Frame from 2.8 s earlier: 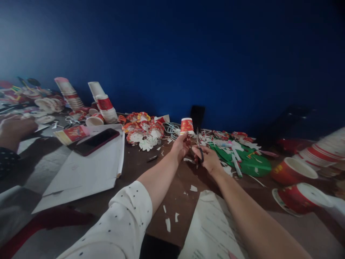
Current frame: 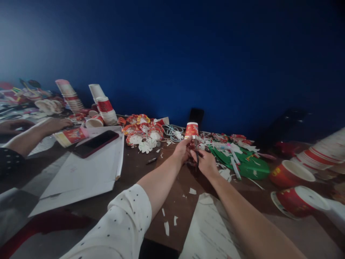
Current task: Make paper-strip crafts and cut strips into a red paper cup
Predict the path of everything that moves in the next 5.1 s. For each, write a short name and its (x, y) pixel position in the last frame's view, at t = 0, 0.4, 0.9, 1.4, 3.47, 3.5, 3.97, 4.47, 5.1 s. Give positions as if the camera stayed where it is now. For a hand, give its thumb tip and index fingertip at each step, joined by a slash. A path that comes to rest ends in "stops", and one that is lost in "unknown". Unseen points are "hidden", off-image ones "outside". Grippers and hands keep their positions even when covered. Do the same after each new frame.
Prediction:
red patterned paper cup: (191, 131) (195, 132) (199, 133) (201, 135) (193, 134) stops
left hand: (191, 136)/(191, 140) (194, 138)/(195, 143) (197, 140)/(198, 145) (200, 141)/(199, 144) unknown
right hand: (191, 151)/(191, 156) (193, 150)/(192, 151) (195, 148)/(194, 149) (196, 147)/(196, 148) (191, 151)/(191, 153) (190, 151)/(191, 153) (190, 153)/(190, 154) (191, 152)/(191, 154) (191, 151)/(192, 157)

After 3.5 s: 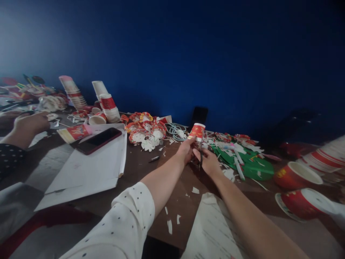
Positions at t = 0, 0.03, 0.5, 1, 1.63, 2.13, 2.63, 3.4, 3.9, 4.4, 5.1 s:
red patterned paper cup: (197, 132) (197, 132) (196, 131) (196, 131) (196, 131) (201, 132) (204, 134) (205, 135) hidden hidden (200, 133)
black-handled scissors: (201, 151) (200, 151) (199, 151) (199, 150) (199, 149) (202, 150) (204, 150) (207, 151) (207, 151) (209, 151) (205, 151)
right hand: (194, 150)/(194, 152) (194, 150)/(194, 152) (194, 152)/(193, 153) (194, 152)/(194, 154) (195, 151)/(195, 156) (196, 149)/(196, 153) (198, 146)/(197, 147) (201, 144)/(199, 151) (201, 144)/(201, 153) (204, 143)/(200, 147) (198, 147)/(198, 150)

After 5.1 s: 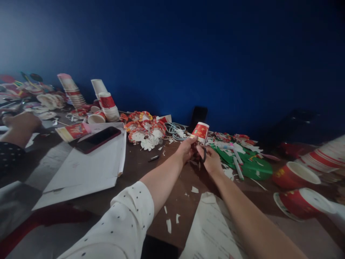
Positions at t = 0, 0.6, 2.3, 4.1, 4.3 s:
left hand: (197, 137)/(197, 139) (193, 134)/(193, 139) (199, 136)/(198, 142) (200, 135)/(201, 146) (201, 135)/(202, 143)
right hand: (198, 146)/(197, 149) (192, 151)/(193, 152) (196, 147)/(196, 150) (203, 142)/(199, 148) (206, 140)/(203, 146)

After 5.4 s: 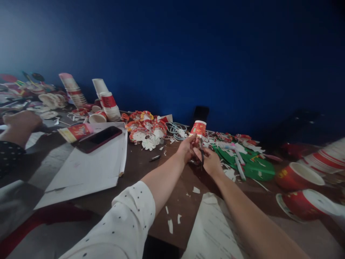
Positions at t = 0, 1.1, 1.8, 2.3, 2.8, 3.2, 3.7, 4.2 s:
red patterned paper cup: (198, 129) (199, 130) (202, 132) (203, 131) (205, 134) stops
black-handled scissors: (202, 150) (202, 151) (204, 151) (205, 150) (206, 151) (208, 150) stops
left hand: (196, 134)/(195, 137) (197, 135)/(197, 138) (200, 136)/(199, 140) (201, 136)/(201, 142) (201, 138)/(203, 144) (202, 138)/(203, 143) (203, 137)/(204, 143) (197, 134)/(196, 139)
right hand: (194, 149)/(195, 152) (196, 149)/(196, 151) (198, 148)/(197, 149) (199, 146)/(197, 149) (199, 146)/(198, 148) (201, 144)/(199, 149) (202, 143)/(203, 152) (204, 143)/(204, 151)

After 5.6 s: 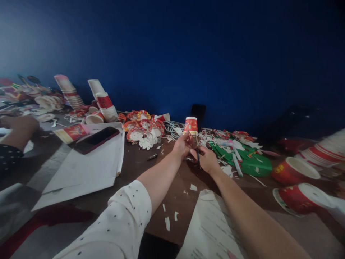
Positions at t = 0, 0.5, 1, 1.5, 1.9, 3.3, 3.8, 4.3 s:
right hand: (191, 150)/(192, 152) (193, 149)/(193, 149) (192, 148)/(193, 150) (193, 147)/(194, 152) (192, 146)/(193, 150) (196, 143)/(195, 146) (198, 141)/(198, 150) (195, 144)/(196, 148)

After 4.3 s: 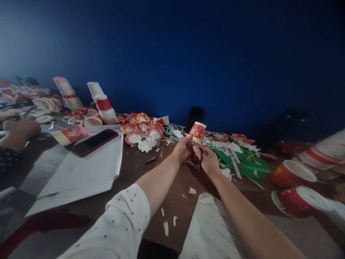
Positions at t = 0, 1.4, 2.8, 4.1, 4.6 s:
left hand: (192, 135)/(191, 138) (191, 135)/(191, 139) (197, 139)/(200, 144) (194, 136)/(193, 139) (195, 137)/(195, 140)

